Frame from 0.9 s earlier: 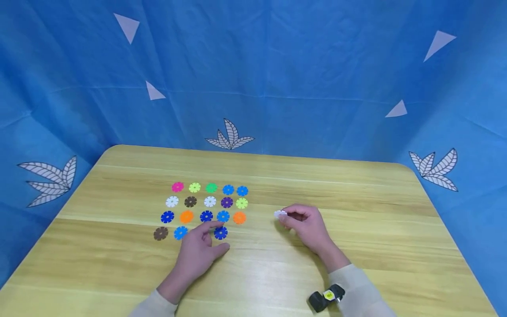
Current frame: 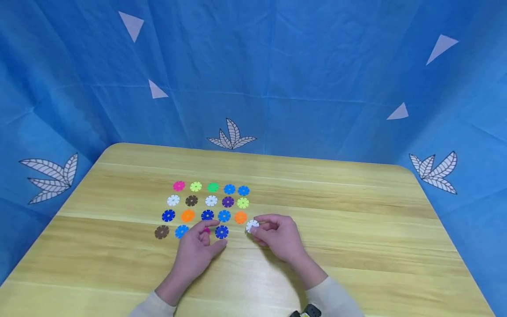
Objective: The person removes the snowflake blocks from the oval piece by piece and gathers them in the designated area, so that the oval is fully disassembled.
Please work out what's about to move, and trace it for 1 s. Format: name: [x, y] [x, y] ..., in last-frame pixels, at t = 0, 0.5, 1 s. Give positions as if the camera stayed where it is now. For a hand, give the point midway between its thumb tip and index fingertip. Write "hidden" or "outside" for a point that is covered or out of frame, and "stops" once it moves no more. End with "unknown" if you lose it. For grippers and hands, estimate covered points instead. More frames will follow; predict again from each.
right hand: [253, 225] [246, 234] unknown

